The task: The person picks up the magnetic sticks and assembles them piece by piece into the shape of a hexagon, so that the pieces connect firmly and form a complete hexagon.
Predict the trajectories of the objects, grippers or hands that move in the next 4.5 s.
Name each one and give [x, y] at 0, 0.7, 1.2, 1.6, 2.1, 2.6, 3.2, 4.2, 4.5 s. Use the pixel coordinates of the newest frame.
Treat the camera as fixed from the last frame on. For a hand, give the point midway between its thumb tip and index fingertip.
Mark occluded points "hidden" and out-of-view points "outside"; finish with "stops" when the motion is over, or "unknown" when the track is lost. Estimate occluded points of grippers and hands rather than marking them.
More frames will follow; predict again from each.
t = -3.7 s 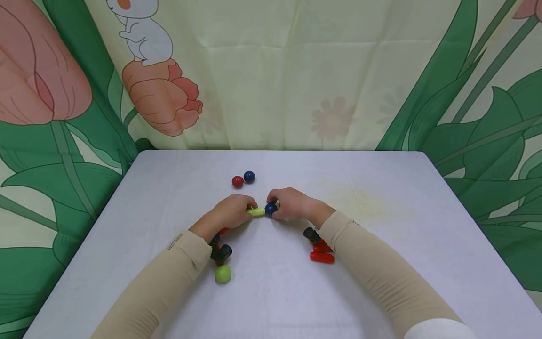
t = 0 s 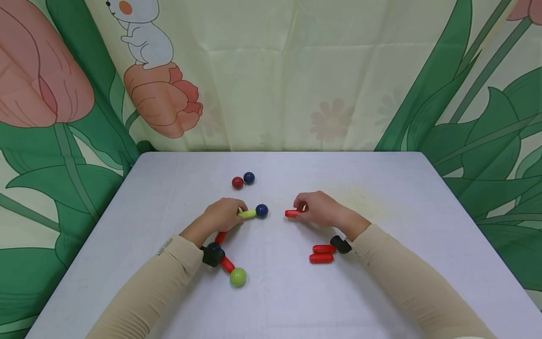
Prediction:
dark blue magnetic ball: [262, 211] [262, 213] [263, 213] [261, 212] [256, 211] [256, 211] [249, 210] stops
dark blue magnetic ball: [249, 178] [249, 178] [249, 178] [249, 178] [249, 178] [249, 178] [248, 177] [277, 193] [281, 198]
red magnetic stick: [294, 214] [282, 211] [276, 211] [274, 209] [273, 208] [273, 208] [265, 206] stops
right hand: [299, 215] [287, 210] [281, 210] [280, 207] [272, 189] [256, 179] [250, 178] [278, 193] [281, 200]

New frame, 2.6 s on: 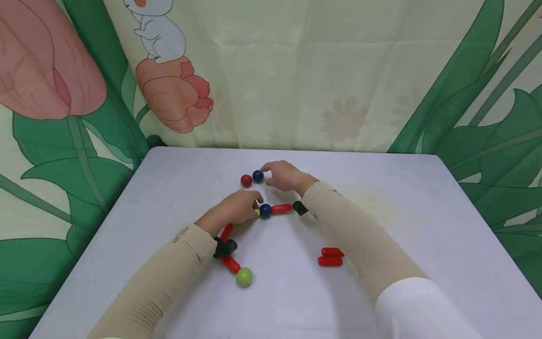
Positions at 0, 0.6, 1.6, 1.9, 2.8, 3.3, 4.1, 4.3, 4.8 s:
dark blue magnetic ball: [257, 176] [257, 176] [287, 193] [290, 198] [287, 204] [286, 206] [288, 205] [287, 206] [280, 208]
red magnetic stick: [282, 208] [274, 205] [272, 205] [272, 206] [271, 209] [271, 209] [275, 208] [275, 208] [268, 212]
red magnetic stick: [332, 251] [332, 251] [332, 251] [332, 251] [332, 251] [332, 251] [332, 252] [331, 250] [325, 231]
light green magnetic ball: [244, 277] [244, 277] [244, 277] [244, 277] [244, 277] [244, 277] [244, 277] [244, 277] [241, 288]
red magnetic stick: [231, 265] [231, 265] [231, 265] [231, 265] [231, 265] [231, 265] [231, 265] [231, 265] [224, 279]
left hand: [262, 211] [255, 211] [254, 212] [256, 211] [254, 214] [254, 214] [279, 209] [277, 209] [271, 212]
right hand: [265, 177] [259, 177] [287, 193] [291, 200] [286, 204] [304, 205] [338, 246] [338, 249] [334, 233]

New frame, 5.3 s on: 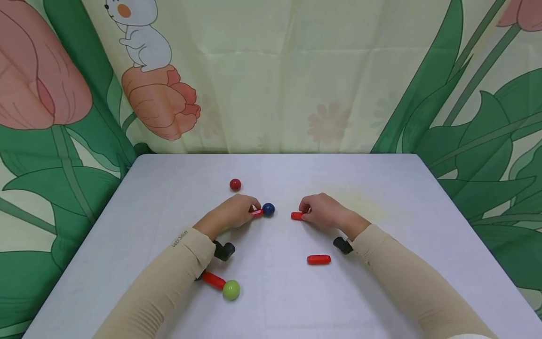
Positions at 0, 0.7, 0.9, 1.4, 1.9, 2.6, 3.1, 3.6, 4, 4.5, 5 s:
light green magnetic stick: hidden hidden [223, 231] [222, 232] hidden hidden hidden [193, 243] stops
dark blue magnetic ball: hidden hidden hidden hidden hidden [218, 228] [209, 232] [202, 234] stops
dark blue magnetic ball: [268, 209] [268, 210] [269, 210] [266, 211] [264, 208] [246, 205] [232, 203] [224, 205] stops
red magnetic ball: [235, 185] [235, 185] [235, 185] [235, 185] [235, 185] [235, 185] [235, 185] [235, 185] [234, 184] [246, 187] [271, 201]
red magnetic stick: [257, 214] [256, 214] [257, 214] [255, 214] hidden hidden [220, 222] [213, 222] stops
red magnetic stick: [298, 216] [285, 210] [282, 210] [279, 210] [275, 209] [260, 208] [248, 206] [240, 206] stops
light green magnetic ball: [231, 290] [231, 290] [231, 290] [231, 290] [229, 291] [230, 299] stops
red magnetic stick: [214, 281] [214, 281] [214, 281] [214, 281] [212, 284] [210, 296] [211, 301] stops
dark blue magnetic ball: hidden hidden hidden hidden hidden [189, 294] [190, 303] [187, 307] stops
left hand: [259, 215] [257, 214] [257, 215] [256, 216] [270, 210] [253, 210] [239, 209] [230, 208] stops
right hand: [305, 217] [290, 212] [287, 211] [284, 210] [279, 209] [277, 204] [269, 193] [242, 185] [235, 184] [248, 187] [272, 201]

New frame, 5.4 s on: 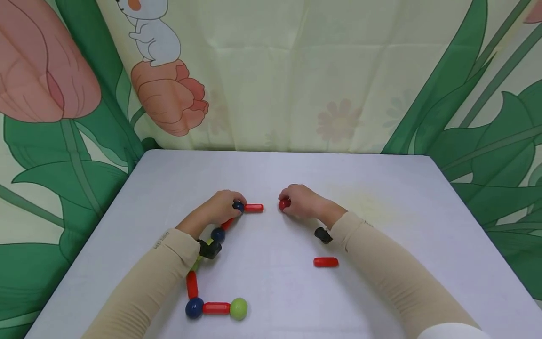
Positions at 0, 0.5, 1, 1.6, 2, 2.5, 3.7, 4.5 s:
red magnetic ball: [284, 203] [283, 205] [277, 207] [276, 208] [277, 208] [277, 208] [278, 213] [279, 212]
red magnetic stick: [254, 208] [260, 209] [261, 209] [261, 208] [261, 208] [265, 209] [270, 208] [270, 208]
red magnetic stick: [326, 262] [326, 262] [326, 262] [326, 262] [326, 262] [326, 262] [301, 230] [287, 230]
left hand: [245, 210] [251, 210] [253, 210] [253, 210] [253, 210] [270, 208] [278, 210] [278, 210]
right hand: [284, 207] [283, 206] [277, 208] [283, 207] [307, 219] [317, 249] [304, 235] [288, 229]

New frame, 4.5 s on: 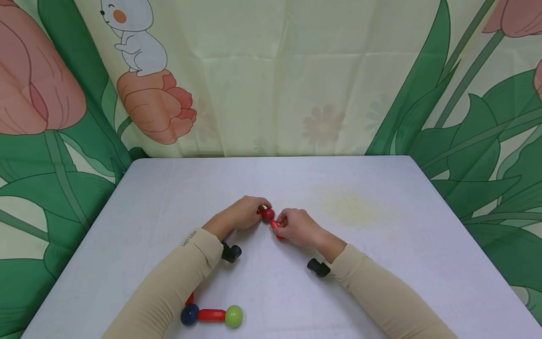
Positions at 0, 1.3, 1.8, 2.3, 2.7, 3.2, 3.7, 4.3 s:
light green magnetic stick: [205, 252] [205, 252] [205, 252] [205, 252] [205, 252] [204, 258] [210, 254] [216, 255]
light green magnetic ball: [233, 316] [233, 316] [233, 316] [233, 325] [236, 321] [255, 291] [266, 271] [273, 257]
red magnetic stick: [212, 315] [212, 315] [212, 315] [208, 321] [207, 321] [233, 301] [247, 285] [260, 275]
dark blue magnetic ball: [189, 315] [189, 315] [189, 315] [189, 315] [200, 311] [213, 308] [231, 298] [246, 288]
red magnetic stick: [190, 299] [190, 299] [190, 299] hidden hidden hidden [219, 290] [232, 285]
left hand: [268, 213] [253, 240] [242, 295] [237, 316] [237, 322] [256, 295] [267, 274] [276, 263]
right hand: [278, 230] [278, 230] [278, 229] [274, 218] [270, 216] [271, 219] [271, 221] [272, 224]

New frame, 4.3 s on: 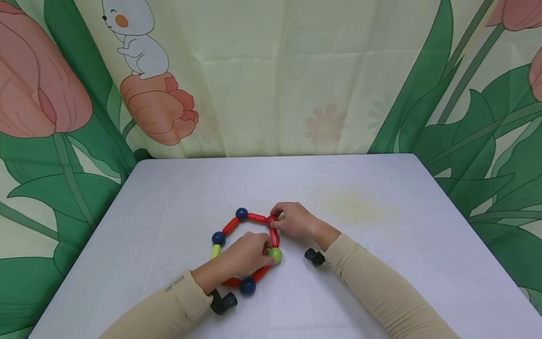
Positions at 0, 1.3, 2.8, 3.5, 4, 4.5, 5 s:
light green magnetic stick: [216, 252] [219, 252] [229, 252] [239, 253] [245, 250] [249, 251] [250, 251]
dark blue magnetic ball: [218, 239] [222, 236] [228, 233] [235, 237] [240, 233] [242, 237] [243, 236]
dark blue magnetic ball: [241, 214] [244, 212] [245, 207] [246, 207] [251, 206] stops
red magnetic ball: [273, 221] [275, 218] [275, 209] [277, 204] [282, 204] [284, 206] [286, 206]
red magnetic stick: [230, 226] [233, 225] [238, 218] [242, 220] [246, 219] stops
red magnetic stick: [257, 218] [260, 216] [260, 208] [261, 206] [266, 205] stops
red magnetic stick: [274, 238] [277, 235] [281, 223] [285, 217] [291, 217] stops
light green magnetic ball: [274, 255] [280, 252] [285, 237] [292, 228] [298, 227] [301, 230] [303, 229]
red magnetic stick: [262, 272] [269, 264] [277, 253] [287, 248] [294, 248] [297, 250] [299, 249]
dark blue magnetic ball: [247, 285] [253, 285] [267, 269] [282, 262] [290, 261] [293, 262] [295, 263]
red magnetic stick: [232, 282] hidden [247, 270] [263, 267] [271, 265] [274, 265] [276, 265]
light green magnetic ball: hidden hidden [229, 269] [244, 270] [252, 268] [254, 267] [257, 265]
left hand: [276, 261] [268, 275] [242, 234] [243, 244] [246, 239] [256, 242] [258, 243]
right hand: [273, 222] [275, 219] [280, 233] [285, 228] [291, 228] [292, 233] [294, 234]

